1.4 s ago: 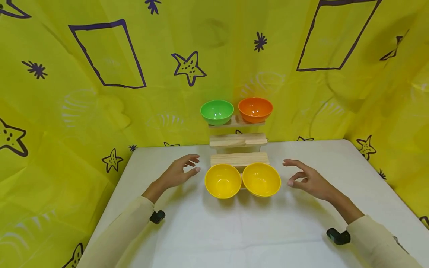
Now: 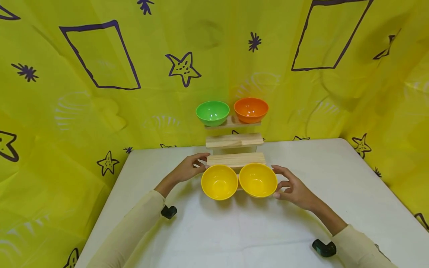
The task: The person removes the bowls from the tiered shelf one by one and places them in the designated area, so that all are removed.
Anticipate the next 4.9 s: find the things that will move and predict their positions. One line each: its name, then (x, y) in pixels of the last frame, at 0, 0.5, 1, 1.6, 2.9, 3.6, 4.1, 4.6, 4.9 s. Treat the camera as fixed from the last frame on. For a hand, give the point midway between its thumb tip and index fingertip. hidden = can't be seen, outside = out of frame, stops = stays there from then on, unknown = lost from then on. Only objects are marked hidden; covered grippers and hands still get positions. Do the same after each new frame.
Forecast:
yellow plastic bowl: (258, 180) (258, 180) (258, 180) (258, 180) (257, 180) (260, 180) (263, 182) (263, 191) (259, 199)
right hand: (275, 180) (274, 181) (269, 182) (267, 181) (266, 180) (268, 180) (272, 184) (273, 192) (269, 198)

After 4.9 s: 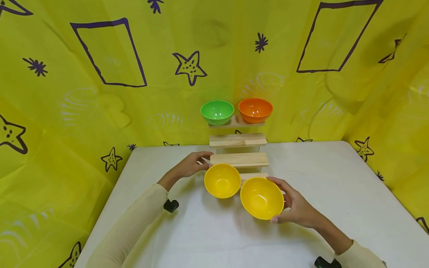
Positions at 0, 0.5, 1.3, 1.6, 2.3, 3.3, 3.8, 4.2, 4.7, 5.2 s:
yellow plastic bowl: (262, 198) (252, 214) (233, 229) (224, 232) (208, 233) (191, 234) stops
right hand: (272, 198) (262, 213) (243, 226) (234, 228) (217, 229) (199, 232) (199, 233) (200, 233) (206, 230) (220, 231)

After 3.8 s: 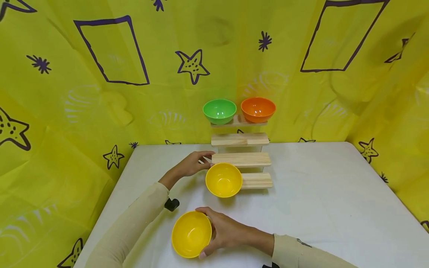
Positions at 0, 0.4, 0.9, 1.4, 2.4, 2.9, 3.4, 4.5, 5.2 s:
right hand: (200, 232) (201, 233) (207, 230) (221, 231) (253, 196) (248, 183) (239, 180) (231, 179) (232, 181)

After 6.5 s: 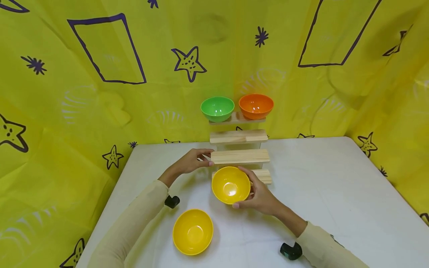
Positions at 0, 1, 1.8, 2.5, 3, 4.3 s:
yellow plastic bowl: (231, 185) (234, 191) (236, 200) (237, 214) (236, 221) (236, 229)
right hand: (238, 186) (242, 191) (244, 199) (245, 213) (244, 218) (244, 227)

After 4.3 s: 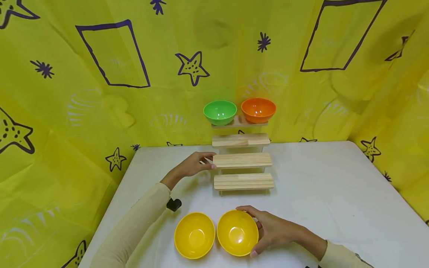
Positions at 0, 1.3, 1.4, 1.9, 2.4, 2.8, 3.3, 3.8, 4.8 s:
right hand: (246, 230) (252, 219) (254, 214) (266, 184) (277, 157) (282, 138) (281, 118) (278, 108) (266, 108)

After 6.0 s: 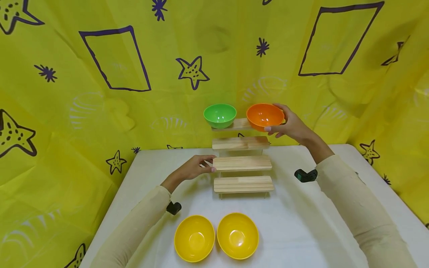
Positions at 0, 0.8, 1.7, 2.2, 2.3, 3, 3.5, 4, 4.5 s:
orange plastic bowl: (265, 117) (271, 133) (279, 157) (282, 167) (283, 170) (283, 186) (282, 201) (282, 219) (280, 230)
right hand: (273, 116) (279, 133) (286, 157) (290, 168) (291, 170) (291, 186) (290, 201) (290, 217) (289, 228)

